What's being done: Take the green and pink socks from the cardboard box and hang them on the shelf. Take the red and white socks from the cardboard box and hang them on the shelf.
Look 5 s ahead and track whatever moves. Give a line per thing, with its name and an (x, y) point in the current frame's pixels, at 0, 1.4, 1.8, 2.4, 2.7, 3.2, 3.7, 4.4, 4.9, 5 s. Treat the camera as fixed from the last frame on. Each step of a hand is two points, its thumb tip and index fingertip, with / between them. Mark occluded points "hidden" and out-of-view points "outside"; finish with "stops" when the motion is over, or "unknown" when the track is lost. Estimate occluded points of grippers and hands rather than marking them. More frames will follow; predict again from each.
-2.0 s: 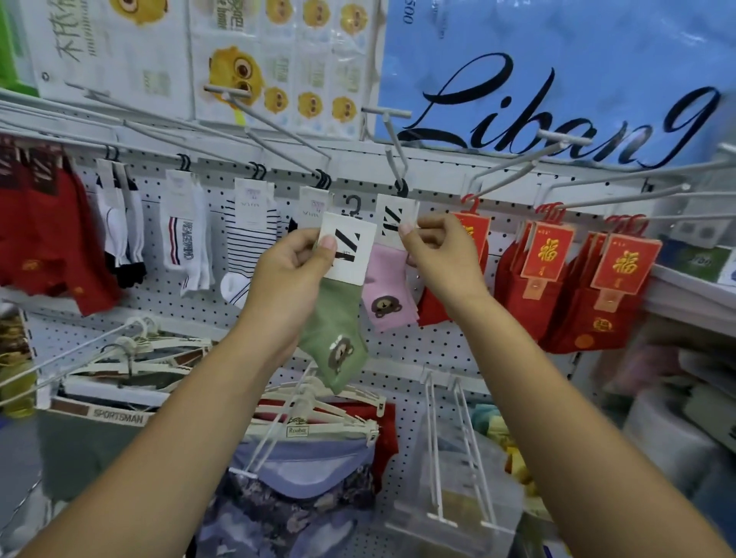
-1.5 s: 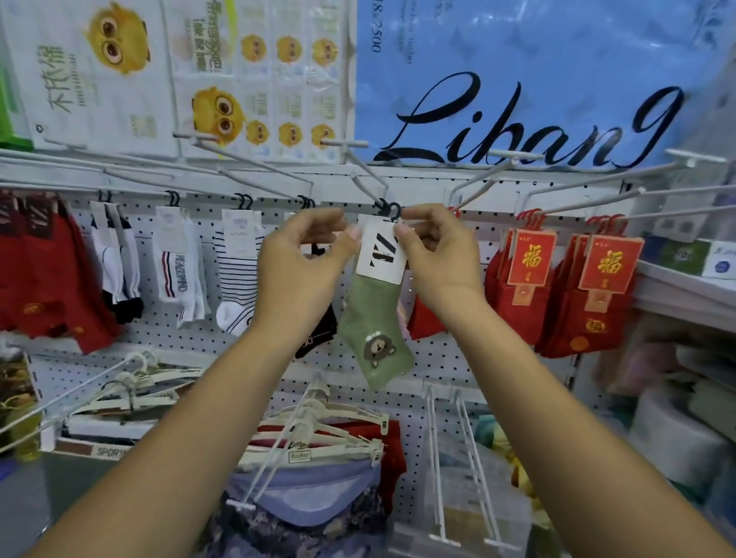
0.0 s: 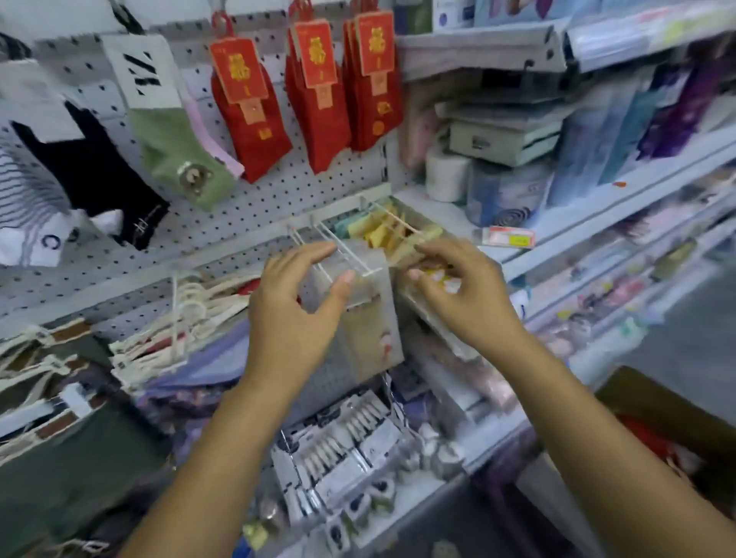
red socks with dark tag: hidden (649, 447) (649, 442) (639, 451) (586, 457) (592, 452) (619, 427) (542, 467) outside outside
white socks with black trim: hidden (634, 421) (634, 421) (634, 421) (634, 421) (625, 440) (684, 438) (584, 427) (355, 508) (331, 500)
left hand: (348, 273)/(341, 245) (581, 444)/(556, 438) (580, 445)/(557, 438) (632, 458)/(632, 464) (588, 460)/(590, 464) (594, 455)/(596, 455) (605, 425)/(611, 423) (497, 408)/(492, 399) (206, 466)/(219, 437) (158, 452)/(182, 423)
right hand: (415, 275)/(415, 252) (649, 458)/(670, 471) (661, 455)/(664, 461) (654, 461)/(652, 467) (637, 447)/(641, 452) (622, 436)/(626, 435) (678, 401)/(680, 412) (575, 379)/(567, 380) (347, 431)/(350, 428) (319, 418)/(320, 413)

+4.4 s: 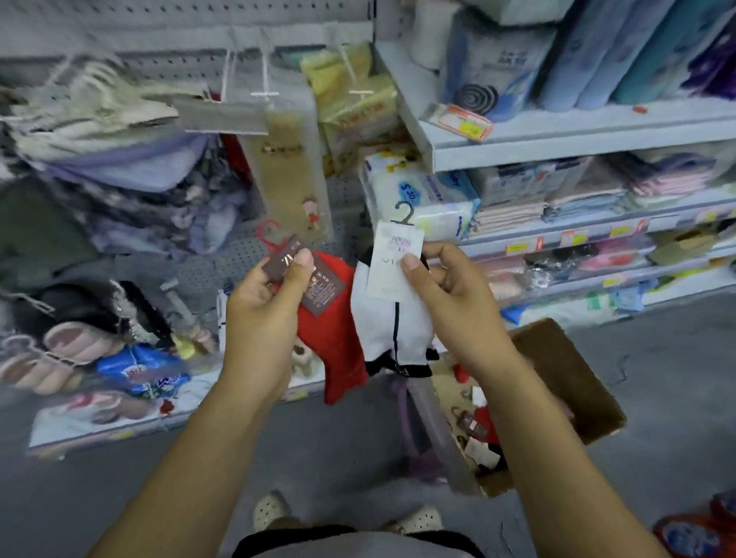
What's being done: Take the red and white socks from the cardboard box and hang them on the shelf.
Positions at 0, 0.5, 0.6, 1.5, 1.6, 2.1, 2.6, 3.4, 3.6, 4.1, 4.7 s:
red socks with dark tag: (328, 320) outside outside outside outside outside outside outside outside outside outside
white socks with black trim: (393, 305) (71, 258) (42, 239) outside outside outside outside outside stops
left hand: (305, 254)/(310, 248) outside outside outside outside outside outside outside outside unknown
right hand: (407, 260)/(404, 262) (48, 173)/(80, 185) (3, 141)/(37, 152) outside outside outside outside outside outside outside outside

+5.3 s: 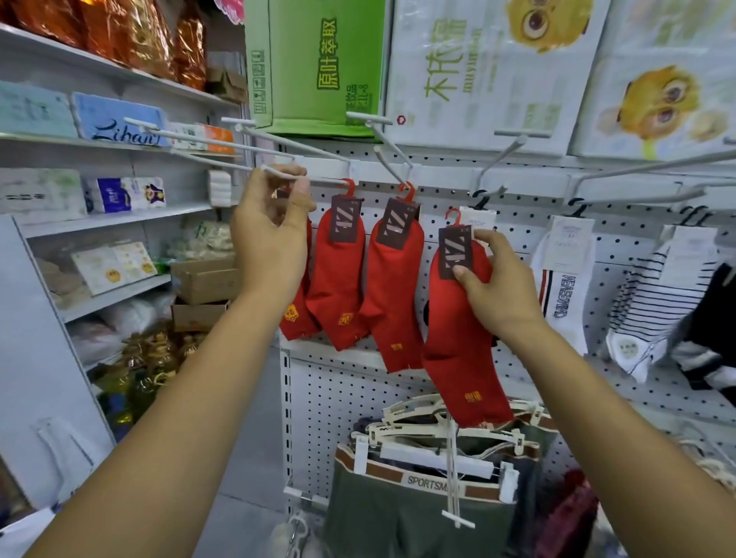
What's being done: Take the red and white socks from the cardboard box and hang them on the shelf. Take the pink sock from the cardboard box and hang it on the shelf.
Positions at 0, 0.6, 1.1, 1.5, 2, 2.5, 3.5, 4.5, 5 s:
red socks with dark tag: (461, 328) (406, 300) (392, 295) (401, 285) stops
left hand: (303, 176)/(302, 172) (309, 189)/(302, 171) (310, 220)/(293, 197) (496, 418)/(479, 392) outside unknown
right hand: (457, 268)/(469, 235) (403, 238)/(414, 206) (410, 264)/(430, 233) (562, 433)/(562, 389) outside unknown

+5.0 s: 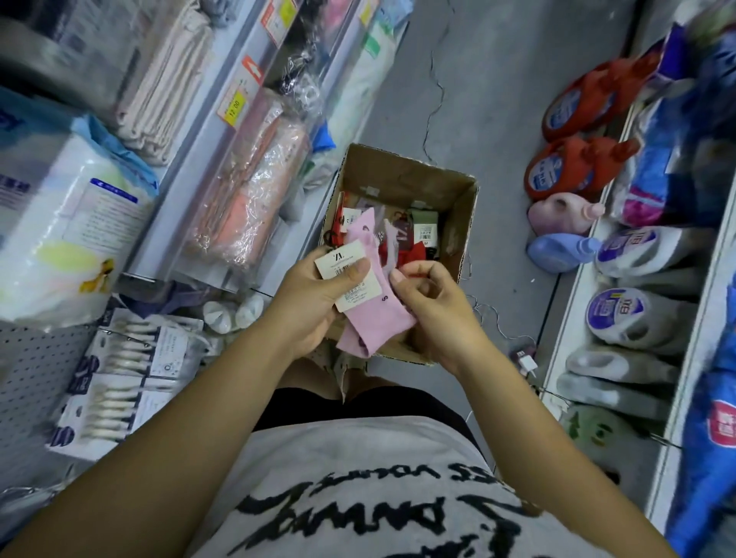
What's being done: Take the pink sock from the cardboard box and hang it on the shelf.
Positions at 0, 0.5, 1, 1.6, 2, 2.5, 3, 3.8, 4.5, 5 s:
pink bear socks: (368, 293) (334, 276) (363, 282) (294, 277) (216, 371) outside outside hidden hidden hidden
lilac bear socks: (390, 247) (435, 250) (410, 239) (372, 254) (283, 321) (75, 542) outside hidden hidden hidden
left hand: (364, 266)/(359, 256) (346, 244)/(325, 258) (386, 239)/(362, 228) (320, 248)/(297, 229) (248, 324)/(215, 297) outside outside unknown
right hand: (391, 273)/(397, 278) (441, 261)/(459, 243) (430, 258)/(435, 242) (482, 240)/(413, 252) (299, 309)/(297, 277) outside outside unknown

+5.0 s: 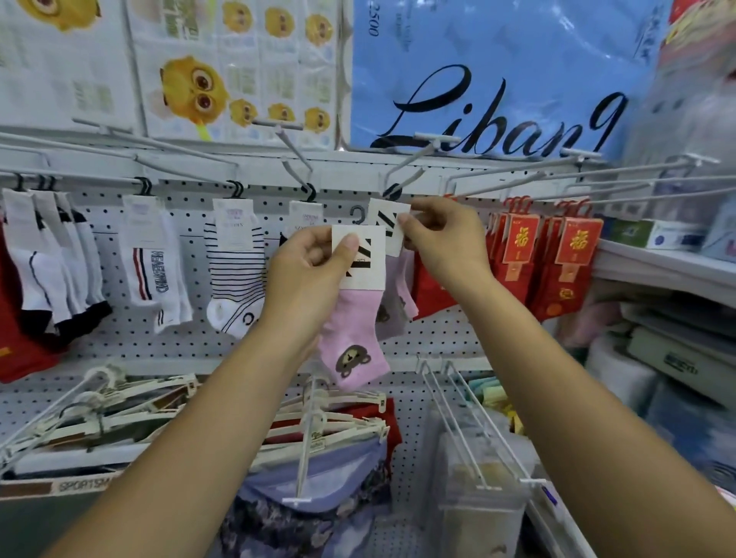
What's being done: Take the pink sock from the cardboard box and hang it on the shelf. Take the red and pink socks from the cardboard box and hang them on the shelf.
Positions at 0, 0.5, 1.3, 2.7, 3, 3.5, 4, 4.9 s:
pink bear socks: (354, 311) (386, 311) (384, 279) hidden hidden hidden hidden hidden
lilac bear socks: (393, 274) (416, 294) stops
left hand: (350, 235)/(346, 231) (384, 236)/(386, 232) (413, 192)/(405, 185) outside outside outside outside outside
right hand: (404, 216)/(404, 205) (427, 225)/(409, 228) (411, 213)/(413, 201) outside outside outside outside outside

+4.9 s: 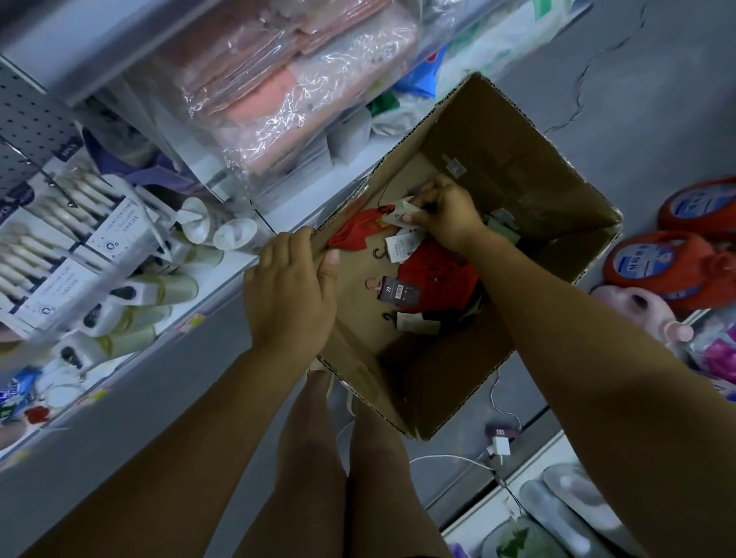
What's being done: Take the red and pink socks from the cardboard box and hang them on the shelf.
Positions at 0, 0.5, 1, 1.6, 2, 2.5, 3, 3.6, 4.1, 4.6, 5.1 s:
red socks with red and gold tag: (359, 228) (382, 301) (311, 459) hidden hidden hidden hidden hidden hidden hidden hidden
lilac bear socks: (408, 214) (447, 298) (515, 463) hidden hidden hidden hidden hidden hidden hidden hidden
left hand: (330, 249)/(308, 238) (364, 268)/(339, 217) (299, 491)/(269, 484) unknown
right hand: (406, 221)/(412, 217) (455, 286)/(452, 288) (570, 452)/(492, 379) unknown

